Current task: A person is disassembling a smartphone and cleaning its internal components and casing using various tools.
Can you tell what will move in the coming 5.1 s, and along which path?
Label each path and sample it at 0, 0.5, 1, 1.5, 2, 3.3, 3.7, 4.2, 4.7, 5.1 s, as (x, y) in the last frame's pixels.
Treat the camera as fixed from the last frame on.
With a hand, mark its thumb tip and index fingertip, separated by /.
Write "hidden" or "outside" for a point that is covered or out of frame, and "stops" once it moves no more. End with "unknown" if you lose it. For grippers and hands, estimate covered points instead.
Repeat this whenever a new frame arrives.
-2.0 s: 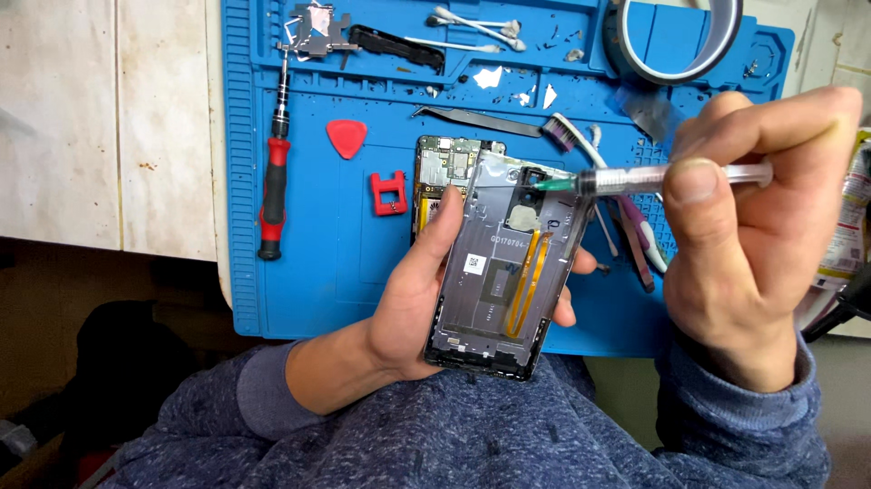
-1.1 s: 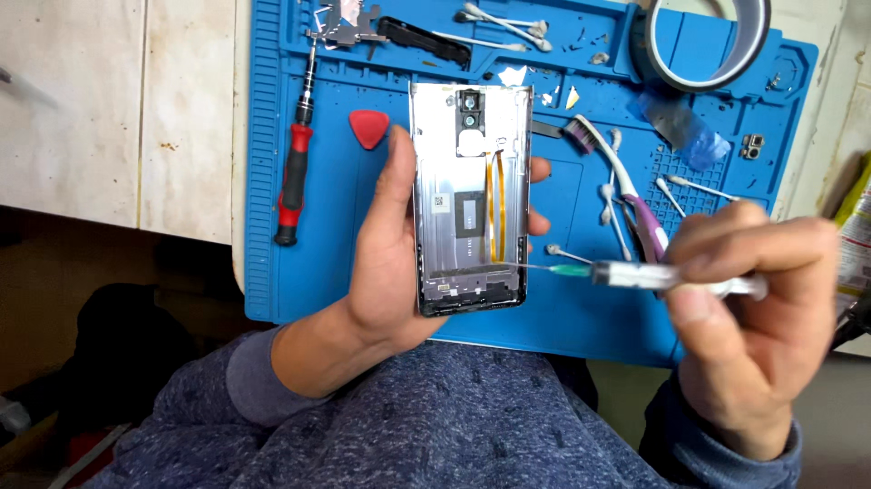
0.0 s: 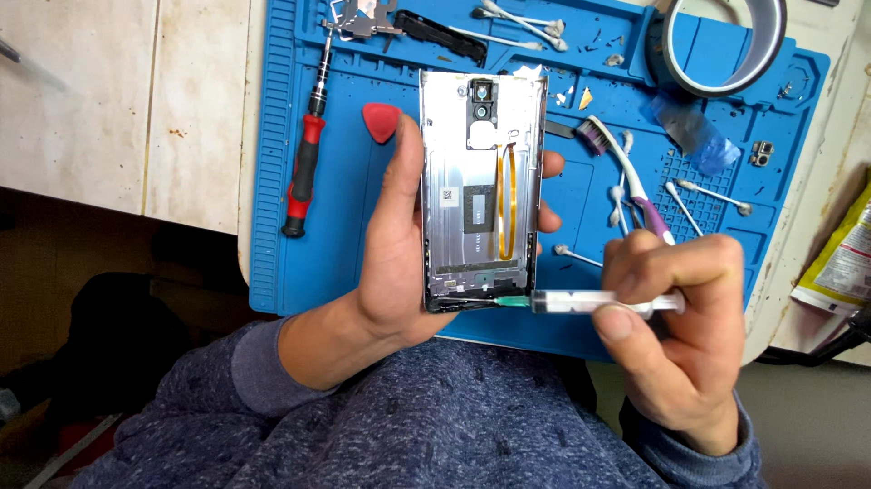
silver phone back cover: (482, 192) (484, 193) (482, 191) (486, 201) (485, 202) (484, 200) (483, 200) (494, 212) (511, 228) (518, 239)
syringe with green needle hub: (591, 302) (590, 307) (607, 302) (655, 304) (587, 330) (672, 316) (689, 322) (707, 295) (674, 295) (676, 272)
left hand: (402, 126)/(534, 125) (404, 129)/(539, 129) (401, 127)/(536, 125) (411, 139)/(532, 128) (406, 140)/(545, 140) (404, 138)/(537, 121) (404, 138)/(534, 120) (420, 149)/(547, 135) (441, 162)/(568, 168) (453, 176)/(577, 216)
right hand: (610, 312)/(646, 298) (607, 311)/(643, 301) (625, 310)/(661, 300) (672, 335)/(730, 329) (588, 351)/(625, 374) (681, 322)/(735, 342) (708, 332)/(772, 349) (728, 305)/(786, 326) (689, 299)/(724, 330) (697, 285)/(768, 297)

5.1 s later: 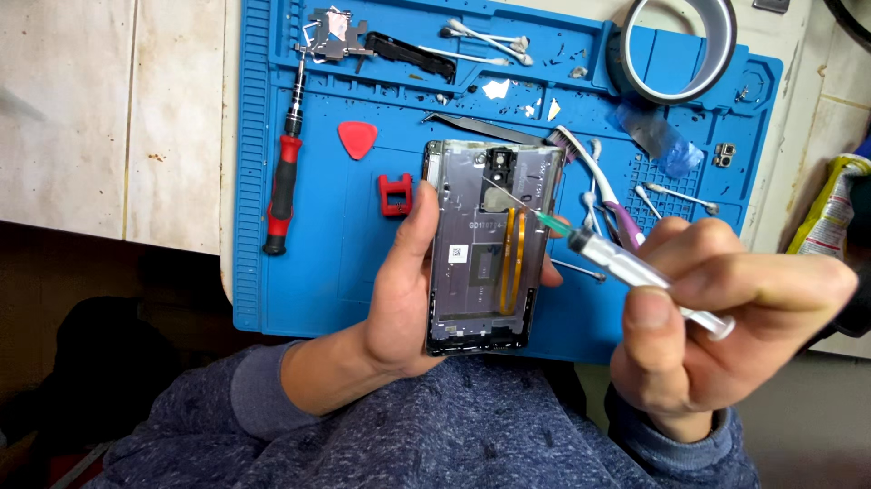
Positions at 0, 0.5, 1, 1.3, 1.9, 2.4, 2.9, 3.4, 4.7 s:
silver phone back cover: (490, 247) (488, 247) (487, 243) (487, 246) (490, 247) (491, 249) (474, 234) (412, 194) (395, 196)
syringe with green needle hub: (634, 273) (679, 268) (693, 271) (673, 277) (680, 276) (631, 272) (685, 245) (678, 217) (648, 286)
left hand: (424, 189)/(545, 223) (421, 185)/(542, 185) (418, 182)/(534, 176) (420, 184)/(541, 187) (423, 188)/(539, 189) (424, 189)/(544, 228) (402, 173)/(519, 161) (318, 141)/(450, 99) (302, 135)/(421, 91)
right hand: (653, 285)/(718, 293) (687, 280)/(751, 295) (704, 273)/(763, 294) (683, 275)/(749, 291) (693, 284)/(753, 303) (642, 279)/(702, 293) (696, 262)/(764, 278) (669, 241)/(692, 190) (700, 289)/(715, 288)

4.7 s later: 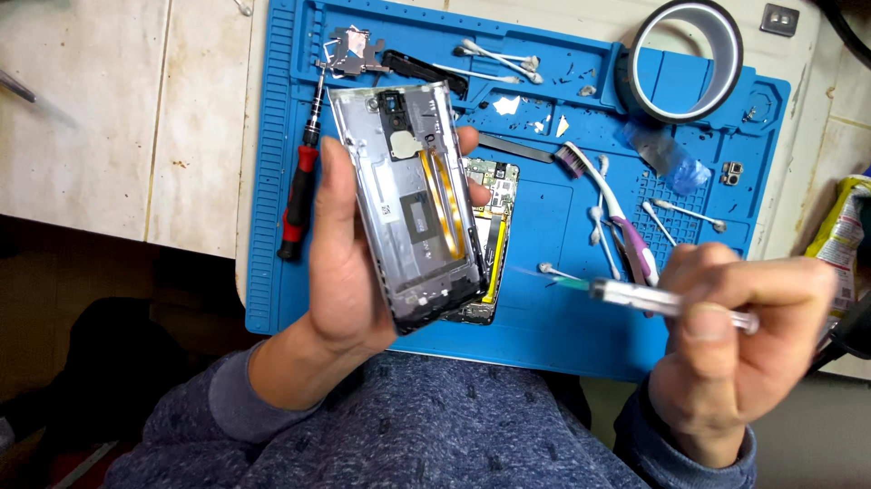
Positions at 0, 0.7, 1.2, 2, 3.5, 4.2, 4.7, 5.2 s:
silver phone back cover: (411, 208) (469, 237) (482, 253) (519, 236) (476, 173) (498, 172) (483, 175) (498, 184)
syringe with green needle hub: (656, 302) (604, 257) (607, 263) (619, 266) (582, 272) stops
purple and white toothbrush: (616, 216) (616, 216) (616, 216) (616, 216) (627, 237) (559, 287) (600, 284) (582, 294)
left hand: (326, 149)/(438, 109) (414, 273)/(453, 84) (423, 357)/(434, 78) (535, 376)/(570, 124) (402, 125)/(549, 117) (425, 132)/(560, 151) (402, 134)/(541, 146) (424, 138)/(557, 156)
right hand: (708, 306)/(723, 306) (558, 400)/(586, 203) (556, 389)/(582, 235) (565, 393)/(604, 233) (634, 259)/(656, 249) (567, 302)/(584, 286) (605, 301)/(622, 284) (591, 317)/(611, 301)

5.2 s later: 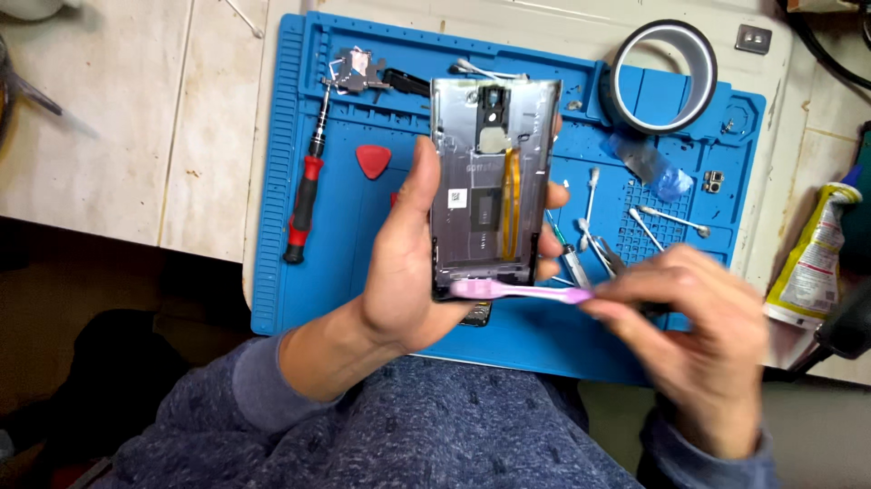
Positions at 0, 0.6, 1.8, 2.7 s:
silver phone back cover: (491, 189) (472, 199) (419, 197) (452, 288)
purple and white toothbrush: (574, 295) (559, 312) (462, 287) (592, 251)
left hand: (424, 147)/(546, 164) (404, 154)/(531, 173) (320, 192)/(472, 121) (509, 367)/(414, 238)
right hand: (583, 315)/(601, 300) (563, 331)/(587, 319) (478, 304)/(482, 269) (566, 274)/(536, 280)

